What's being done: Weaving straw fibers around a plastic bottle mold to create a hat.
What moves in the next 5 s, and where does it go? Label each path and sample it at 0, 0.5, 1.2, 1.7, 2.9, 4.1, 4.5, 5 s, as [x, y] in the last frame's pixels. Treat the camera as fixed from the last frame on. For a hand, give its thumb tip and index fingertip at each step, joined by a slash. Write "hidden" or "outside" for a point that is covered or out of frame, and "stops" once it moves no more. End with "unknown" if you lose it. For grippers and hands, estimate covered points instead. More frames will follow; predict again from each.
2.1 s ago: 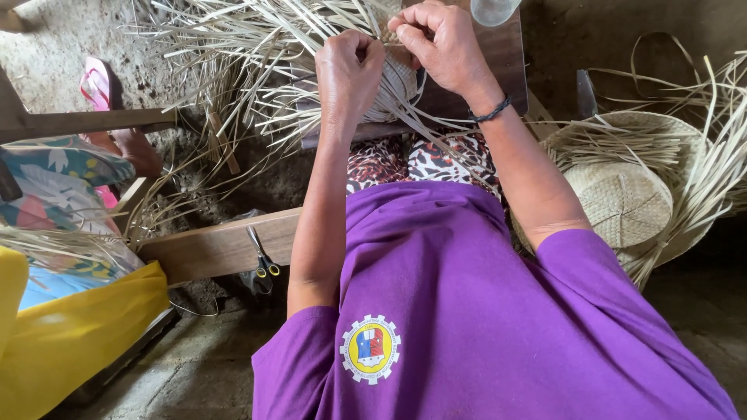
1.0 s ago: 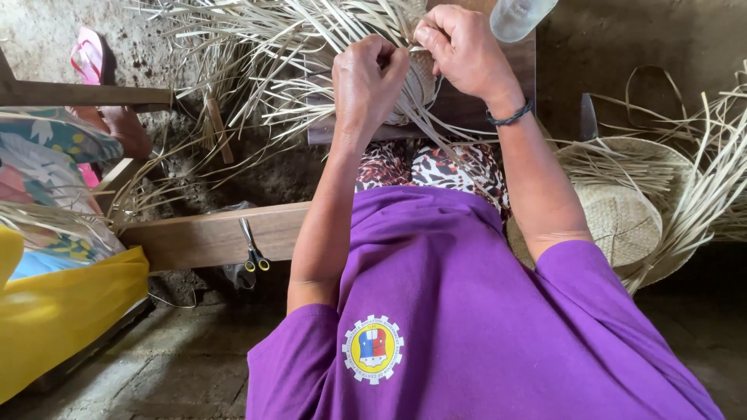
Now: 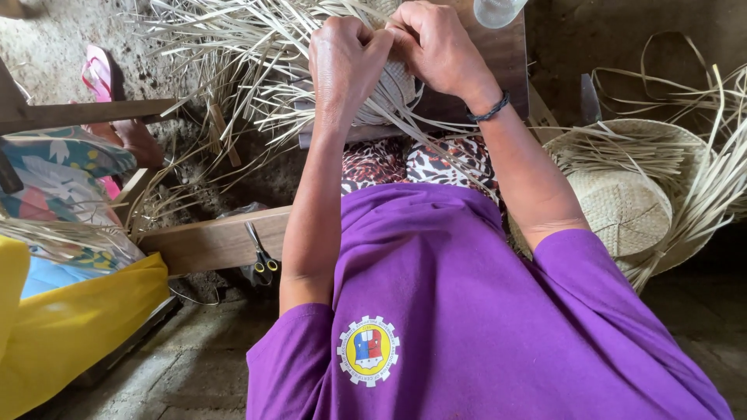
partly woven straw hat with loose strands: [378, 66] [379, 67] [379, 69] [378, 72] [364, 75] [364, 59] stops
left hand: [380, 41]/[359, 61] [378, 38]/[362, 58] [370, 42]/[364, 63] [368, 55]/[371, 72] [364, 71]/[367, 58] [370, 76]/[374, 58] [371, 73]/[369, 57] [365, 78]/[360, 56]
right hand: [394, 30]/[403, 49] [381, 26]/[405, 51] [383, 28]/[401, 51] [387, 32]/[405, 53] [389, 52]/[379, 50] outside/[348, 4] [357, 31]/[361, 29] [343, 18]/[356, 24]

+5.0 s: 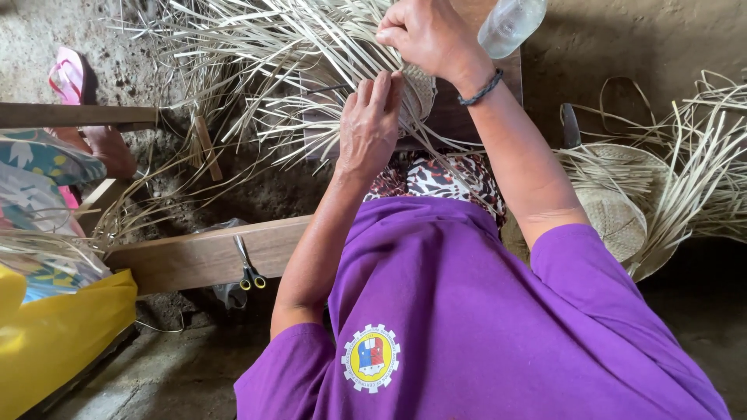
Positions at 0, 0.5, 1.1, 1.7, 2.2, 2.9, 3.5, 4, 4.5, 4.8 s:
partly woven straw hat with loose strands: [393, 72] [395, 71] [391, 77] [388, 79] [382, 81] [379, 78] [382, 79] stops
right hand: [375, 34]/[385, 42] [379, 22]/[384, 30] [421, 87]/[422, 95] [423, 117]/[431, 119] [385, 51]/[376, 61] [410, 82]/[403, 70] [372, 44]/[389, 53] [389, 43]/[395, 47] [423, 92]/[428, 95] [414, 102]/[437, 109]

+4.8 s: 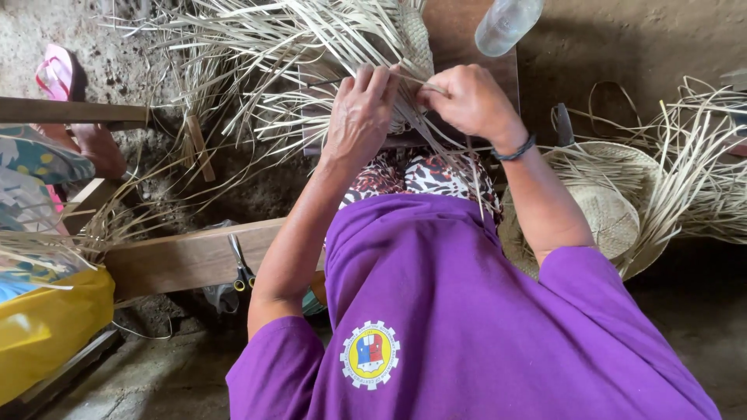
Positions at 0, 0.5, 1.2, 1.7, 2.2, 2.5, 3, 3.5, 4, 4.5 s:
right hand: [420, 94]/[443, 101] [404, 57]/[413, 75] [378, 54]/[405, 68] [353, 23]/[375, 29] [403, 62]/[409, 60] [412, 84]/[419, 90] [408, 91]/[421, 99] [390, 58]/[403, 79] [365, 31]/[397, 40] [347, 21]/[358, 19]

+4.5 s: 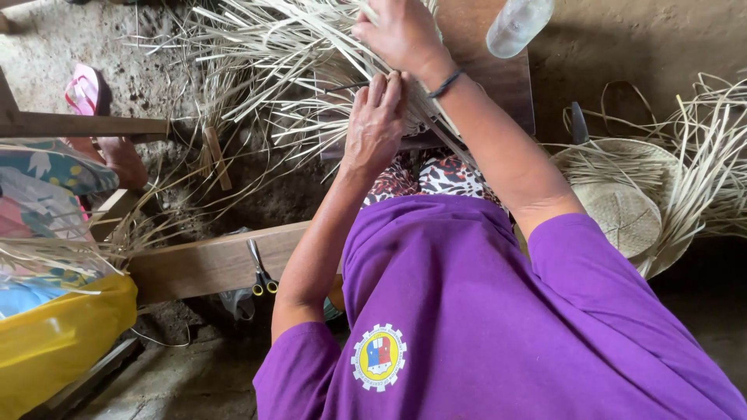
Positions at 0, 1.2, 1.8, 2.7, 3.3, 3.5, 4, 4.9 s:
left hand: [401, 99]/[401, 77] [396, 100]/[399, 77] [392, 99]/[398, 77] [384, 93]/[373, 106] [395, 87]/[368, 75] [396, 85]/[360, 45] [400, 89]/[374, 58] [393, 89]/[377, 63]
right hand: [361, 31]/[372, 29] [428, 101]/[444, 113] [411, 73]/[410, 88] [396, 63]/[387, 70] [383, 49]/[383, 62] [385, 54]/[386, 56] [386, 71]/[395, 70] [416, 111]/[432, 118]

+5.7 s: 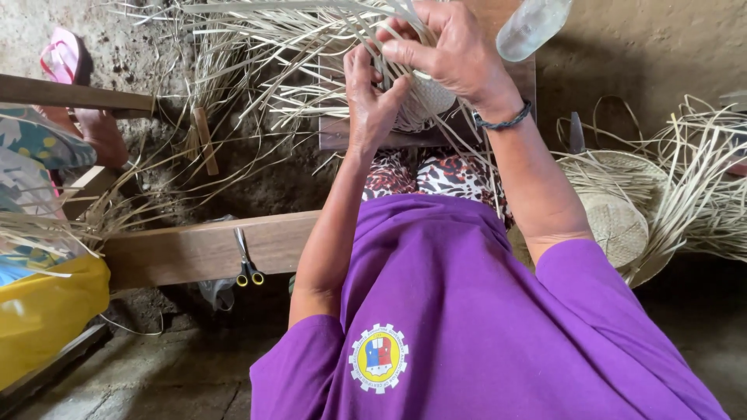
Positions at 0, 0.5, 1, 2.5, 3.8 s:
partly woven straw hat with loose strands: [416, 72] [417, 76] [413, 78] [419, 76] [405, 84]
left hand: [403, 76]/[380, 36] [406, 81]/[390, 57] [403, 78]/[388, 64] [401, 82]/[391, 64] [398, 87]/[396, 77]
right hand: [385, 48]/[394, 47] [394, 68]/[401, 59] [412, 84]/[425, 77] [424, 98]/[439, 108] [392, 84]/[395, 59]

